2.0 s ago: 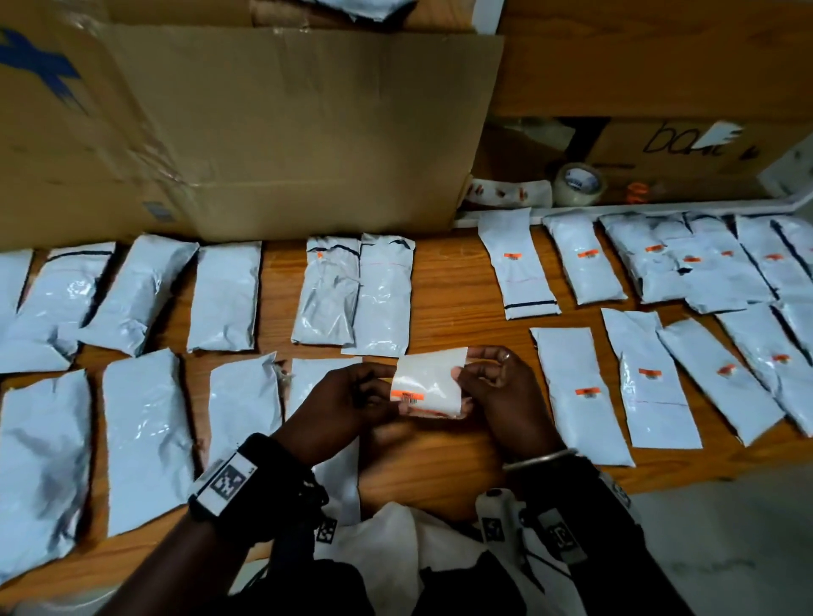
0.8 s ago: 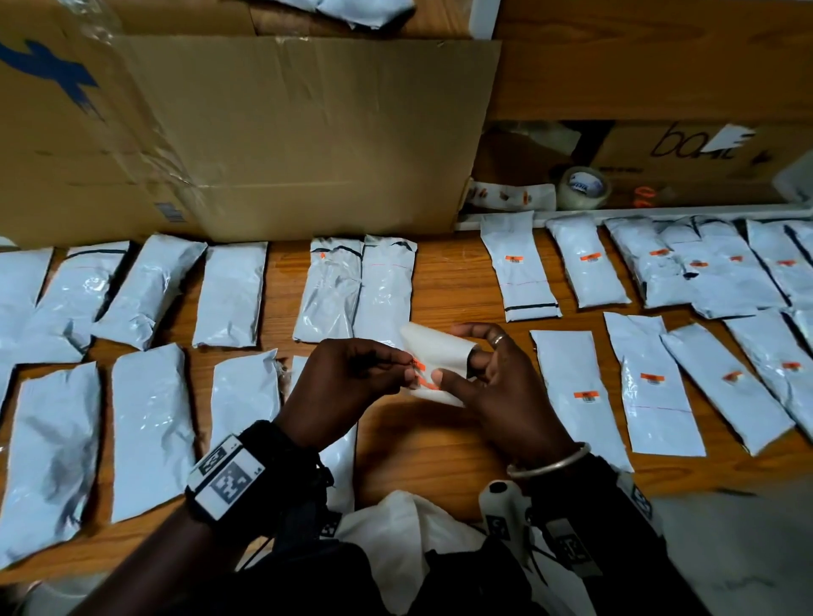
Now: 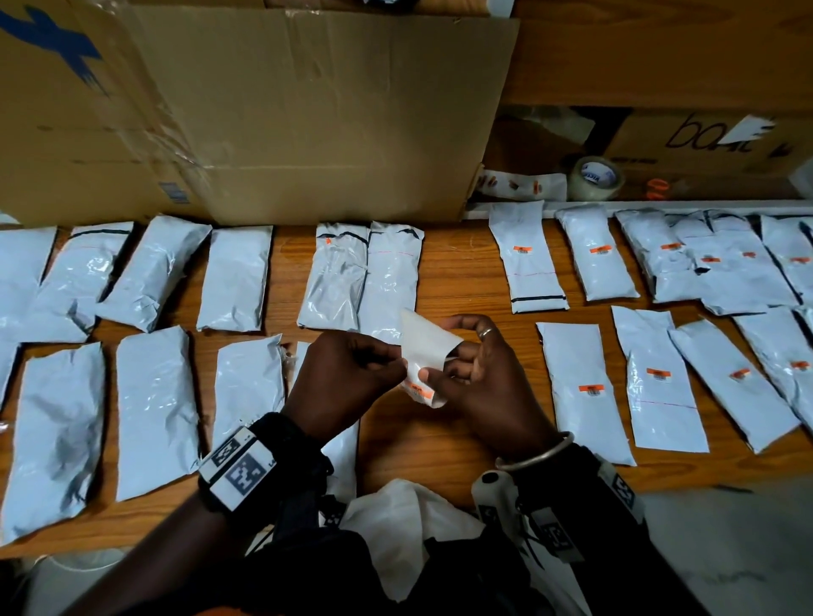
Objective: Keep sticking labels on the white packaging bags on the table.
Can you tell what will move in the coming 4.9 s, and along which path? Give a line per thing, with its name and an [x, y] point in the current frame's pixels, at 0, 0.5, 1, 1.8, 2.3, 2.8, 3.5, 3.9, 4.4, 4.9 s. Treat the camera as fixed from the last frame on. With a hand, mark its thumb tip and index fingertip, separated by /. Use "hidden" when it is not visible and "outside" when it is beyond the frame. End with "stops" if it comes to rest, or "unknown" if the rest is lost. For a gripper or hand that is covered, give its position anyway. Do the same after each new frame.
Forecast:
white backing sheet of orange labels: [426, 356] [418, 354] [420, 354] [420, 358] [419, 355] [414, 356] [422, 366] [405, 360] [409, 355] [409, 366]
left hand: [404, 366]/[404, 356] [395, 369]/[397, 367] [400, 364]/[398, 364] [403, 365]/[403, 374] [405, 366]/[401, 367] [392, 374]/[396, 373] [402, 352]/[396, 380] [395, 354]/[394, 355] [404, 358]/[392, 367] [401, 367]/[391, 387]
right hand: [424, 375]/[444, 327] [422, 366]/[435, 325] [426, 366]/[441, 328] [436, 371]/[452, 329] [433, 371]/[443, 329] [426, 373]/[437, 329] [442, 362]/[453, 323] [419, 378]/[418, 362] [420, 378]/[424, 365] [420, 390]/[422, 382]

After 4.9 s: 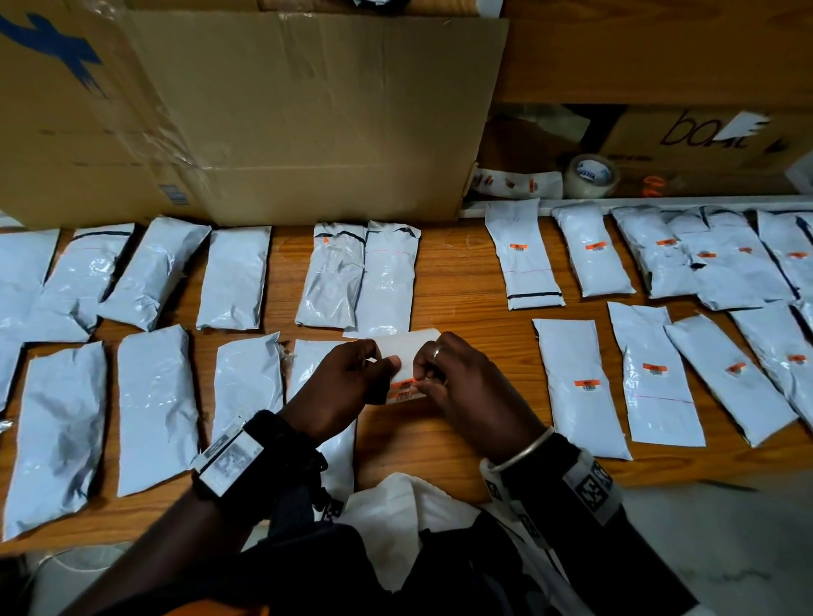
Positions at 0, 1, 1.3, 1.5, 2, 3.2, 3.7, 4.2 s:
white backing sheet of orange labels: [404, 361] [406, 358] [402, 358] [401, 357] [435, 389] [429, 403] stops
orange and white barcode label: hidden hidden hidden hidden [458, 360] [395, 268] [389, 272] [383, 274]
left hand: [396, 361]/[385, 380] [396, 361]/[391, 377] [393, 355]/[393, 373] [388, 348]/[388, 365] [430, 365]/[415, 370] [383, 262]/[383, 261] [381, 269]/[378, 264] [379, 274]/[377, 267]
right hand: [414, 383]/[416, 375] [417, 385]/[419, 378] [416, 384]/[416, 367] [413, 379]/[411, 365] [457, 366]/[466, 360] [398, 266]/[405, 266] [392, 266]/[397, 267] [390, 273]/[392, 273]

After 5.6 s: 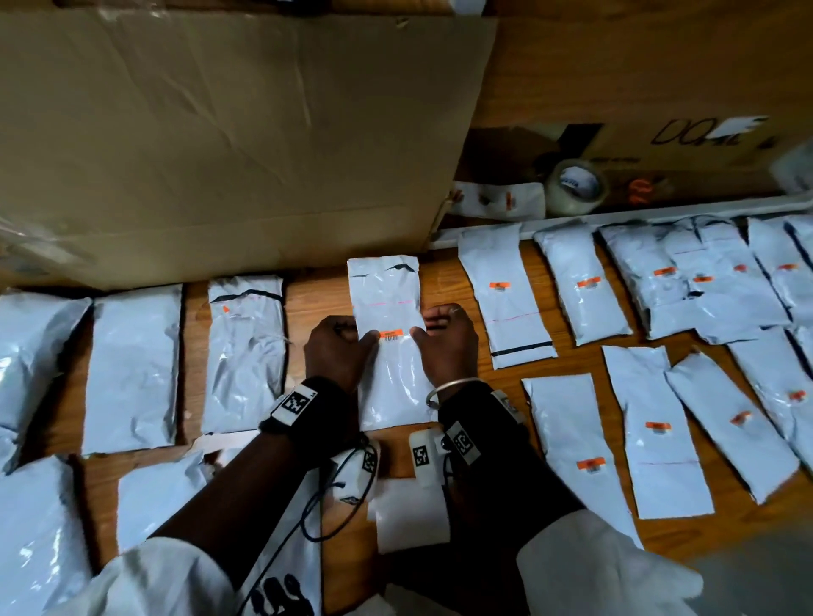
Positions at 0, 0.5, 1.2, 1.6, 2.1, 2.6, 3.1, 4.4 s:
white backing sheet of orange labels: [410, 514] [410, 514] [406, 514] [402, 547] outside [392, 548] [402, 543] [391, 532]
white packaging bag with black marks: [390, 343] [433, 330] stops
orange and white barcode label: [391, 335] [433, 322] [433, 331] stops
left hand: [373, 332]/[356, 328] [401, 333]/[398, 320] [380, 502]/[360, 539] [374, 561]/[372, 577] outside outside outside/[364, 575] [353, 589]/[351, 564]
right hand: [414, 329]/[427, 317] [455, 314]/[465, 303] [422, 502]/[445, 491] [444, 572]/[437, 546] outside/[389, 590] [426, 510]/[452, 479] [421, 511]/[442, 479] [403, 588]/[383, 580]

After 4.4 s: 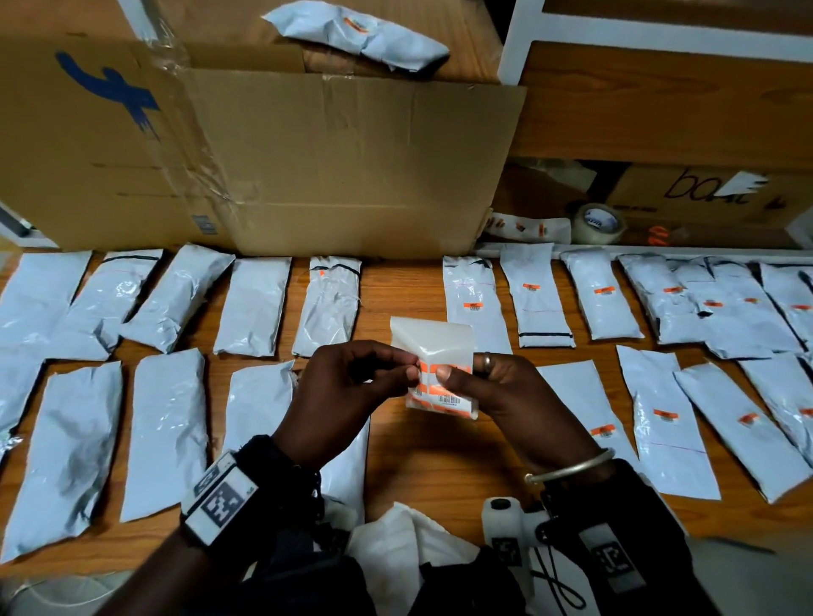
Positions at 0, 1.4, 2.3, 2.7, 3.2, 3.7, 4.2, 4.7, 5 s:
white backing sheet of orange labels: [436, 366] [422, 360] [422, 368] [400, 357] [382, 330] [363, 326] stops
left hand: [412, 375]/[412, 364] [397, 364]/[402, 367] [390, 360]/[391, 374] [384, 354]/[377, 357] [383, 361]/[380, 369] [381, 366]/[385, 373] [389, 366]/[385, 376] [393, 373]/[386, 379] [397, 378]/[389, 385]
right hand: [444, 370]/[432, 364] [421, 368]/[419, 375] [440, 354]/[441, 336] [417, 360]/[413, 347] [404, 368]/[403, 352] [402, 368]/[400, 356] [408, 369]/[403, 360] [401, 375]/[404, 368] [408, 372]/[409, 368]

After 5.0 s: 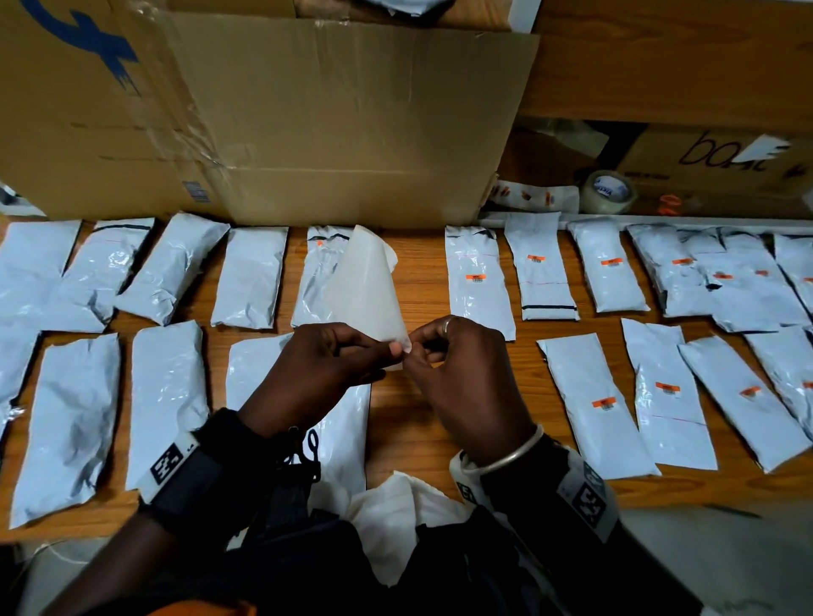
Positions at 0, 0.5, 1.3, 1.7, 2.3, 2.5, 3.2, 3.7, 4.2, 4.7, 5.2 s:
white backing sheet of orange labels: [366, 292] [367, 287] [351, 297] [363, 300] [369, 297] [385, 306] [481, 389] [456, 390] stops
orange and white barcode label: hidden hidden hidden hidden hidden [416, 344] [530, 348] [434, 365] [299, 343] [316, 355] [317, 409]
left hand: [397, 351]/[390, 358] [376, 347]/[365, 349] [380, 344]/[384, 349] [382, 344]/[383, 351] [387, 348]/[382, 354] [371, 343]/[371, 351] [532, 394]/[514, 367] [418, 377]/[414, 377] [291, 348]/[295, 353] [309, 363]/[309, 368] [311, 412]/[305, 424]
right hand: [409, 345]/[410, 341] [408, 343]/[396, 331] [399, 347]/[398, 333] [409, 346]/[402, 336] [409, 348]/[410, 343] [425, 344]/[426, 341] [534, 349]/[539, 353] [428, 354]/[435, 366] [325, 361]/[327, 363] [337, 361]/[339, 366] [332, 409]/[338, 424]

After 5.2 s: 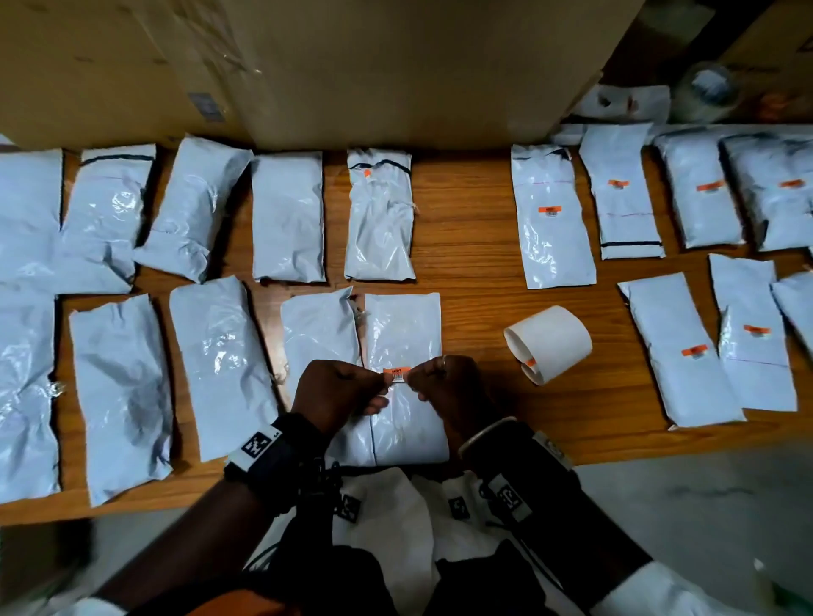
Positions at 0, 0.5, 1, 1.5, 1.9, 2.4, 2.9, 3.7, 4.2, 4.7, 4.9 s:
white backing sheet of orange labels: [547, 344] [547, 344] [547, 344] [547, 344] [547, 344] [555, 346] [562, 347] [460, 356] [366, 345] [359, 323] [360, 316]
flat plain white packaging bag: [405, 378] [405, 378] [405, 378] [405, 378] [406, 378] [536, 354] [626, 366] [589, 361] stops
orange and white barcode label: [398, 375] [401, 370] [401, 370] [402, 370] [403, 370] [534, 345] [623, 355] [585, 355] stops
left hand: [389, 377]/[383, 389] [385, 373]/[380, 379] [392, 375]/[389, 376] [390, 371]/[379, 378] [391, 368]/[364, 377] [528, 327]/[485, 336] [539, 341]/[528, 357] [432, 325]/[421, 331] [361, 335]/[364, 321] [367, 325]/[371, 307] [374, 332]/[382, 313]
right hand: [406, 370]/[414, 384] [410, 365]/[418, 377] [408, 368]/[417, 377] [411, 362]/[443, 367] [415, 365]/[446, 359] [552, 344]/[585, 325] [641, 357]/[658, 335] [509, 342]/[511, 349] [409, 323]/[419, 318] [391, 329]/[389, 318] [403, 330]/[402, 321]

